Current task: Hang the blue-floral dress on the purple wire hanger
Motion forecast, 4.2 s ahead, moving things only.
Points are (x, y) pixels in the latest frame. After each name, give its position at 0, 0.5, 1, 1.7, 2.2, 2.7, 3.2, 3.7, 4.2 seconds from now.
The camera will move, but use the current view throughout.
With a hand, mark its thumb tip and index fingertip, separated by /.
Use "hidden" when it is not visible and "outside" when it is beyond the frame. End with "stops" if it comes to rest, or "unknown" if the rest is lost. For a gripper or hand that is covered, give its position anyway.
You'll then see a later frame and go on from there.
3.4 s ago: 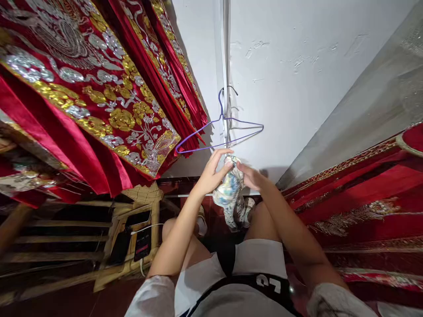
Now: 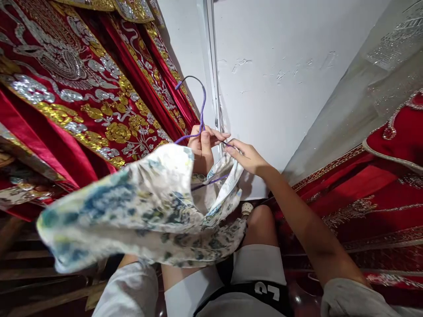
blue-floral dress: (149, 211) (215, 177) (220, 176) (219, 181) (223, 177) (228, 179) (222, 174) (217, 175) (221, 168)
purple wire hanger: (201, 141) (228, 124) (218, 138) stops
left hand: (220, 128)/(220, 130) (139, 115)/(168, 118) (176, 154)/(179, 156) (187, 168)/(178, 158) (226, 192)/(225, 197) (219, 171)/(220, 165) (219, 147)/(217, 152) (218, 145)/(218, 150) (171, 157)/(177, 167)
right hand: (226, 149)/(225, 153) (252, 133)/(255, 141) (253, 161)/(253, 156) (225, 189)/(224, 199) (226, 167)/(226, 175) (221, 141)/(220, 151) (219, 148)/(221, 161) (218, 152)/(220, 163) (224, 175)/(225, 185)

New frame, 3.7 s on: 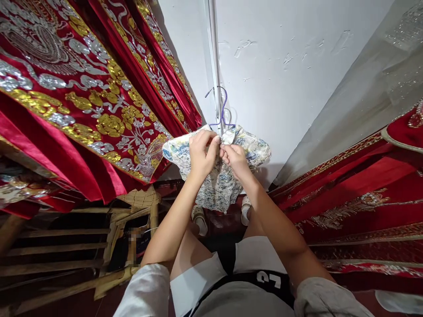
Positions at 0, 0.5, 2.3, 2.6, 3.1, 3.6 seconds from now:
blue-floral dress: (219, 169) (222, 162) (220, 177) (215, 184) (235, 174) (230, 177)
purple wire hanger: (221, 124) (221, 124) (229, 131) (225, 133) (221, 125) (222, 131)
left hand: (220, 138)/(220, 143) (170, 152)/(176, 162) (177, 170)/(174, 174) (185, 144)/(196, 134) (188, 134)/(183, 136) (181, 144)/(184, 146)
right hand: (219, 145)/(222, 157) (226, 170)/(227, 179) unknown

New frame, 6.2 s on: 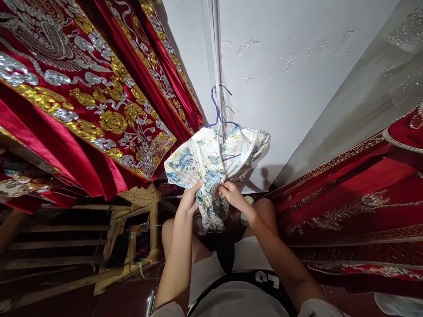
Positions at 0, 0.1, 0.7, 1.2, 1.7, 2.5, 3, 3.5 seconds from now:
blue-floral dress: (213, 171) (214, 171) (222, 163) (222, 169) (222, 169) (236, 174) (228, 187) (220, 184)
left hand: (205, 180)/(204, 176) (202, 179)/(200, 174) (228, 190)/(227, 186) (228, 194)/(226, 197) (220, 135)/(220, 138) (208, 165)/(209, 170) (225, 167)/(230, 165) (183, 182)/(180, 186)
right hand: (218, 186)/(220, 191) (220, 187)/(223, 193) (227, 186)/(229, 192) (223, 138)/(224, 144) (223, 143)/(226, 149) (237, 185)/(241, 191) (226, 169)/(226, 162) (235, 152)/(241, 154)

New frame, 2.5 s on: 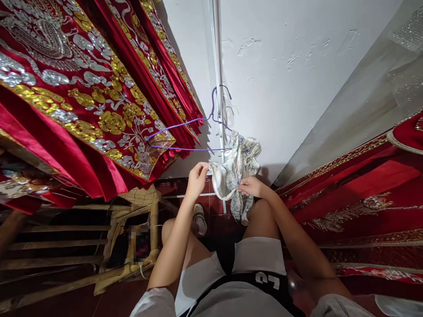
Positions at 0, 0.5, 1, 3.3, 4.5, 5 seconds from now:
blue-floral dress: (237, 174) (228, 188) (221, 185) (219, 172) (225, 196) (184, 231)
purple wire hanger: (210, 128) (210, 128) (210, 128) (212, 122) (191, 154) (210, 172)
left hand: (208, 165)/(209, 170) (225, 168)/(230, 166) (183, 183)/(180, 187) (167, 140)/(174, 136) (194, 149)/(198, 148) (230, 161)/(234, 162)
right hand: (237, 186)/(242, 192) (226, 171)/(226, 163) (235, 152)/(241, 155) (257, 160)/(255, 150) (242, 149)/(231, 148) (244, 154)/(241, 155)

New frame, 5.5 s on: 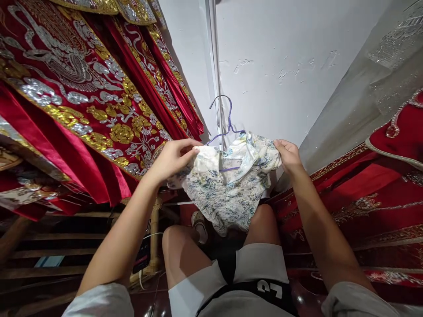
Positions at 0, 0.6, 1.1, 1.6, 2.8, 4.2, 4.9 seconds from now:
blue-floral dress: (225, 180) (223, 171) (224, 176) (225, 173) (219, 174) (237, 184) (235, 192)
purple wire hanger: (230, 138) (219, 133) stops
left hand: (197, 153)/(201, 151) (190, 136)/(192, 135) (194, 144)/(198, 143) (195, 143)/(199, 143) (223, 184)/(224, 185) (233, 158)/(234, 161) (219, 197)/(209, 201)
right hand: (274, 142)/(273, 147) (262, 143)/(262, 152) (230, 178)/(230, 181) (220, 172)/(224, 179) (218, 138)/(221, 149) (236, 158)/(223, 165) (238, 160)/(236, 152)

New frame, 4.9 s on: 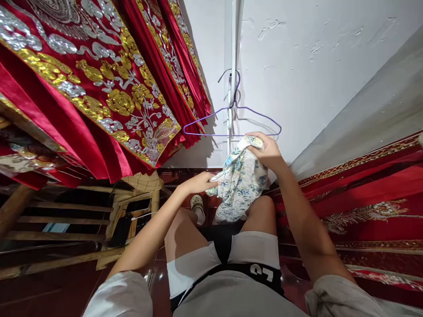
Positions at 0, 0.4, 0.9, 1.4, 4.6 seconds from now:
blue-floral dress: (239, 180) (223, 175) (227, 167) (220, 171) (215, 171)
purple wire hanger: (233, 117) (234, 119) (243, 116) (241, 119) (226, 120)
left hand: (223, 184)/(212, 188) (196, 162)/(193, 162) (191, 152)/(192, 146) (178, 144)/(182, 145) unknown

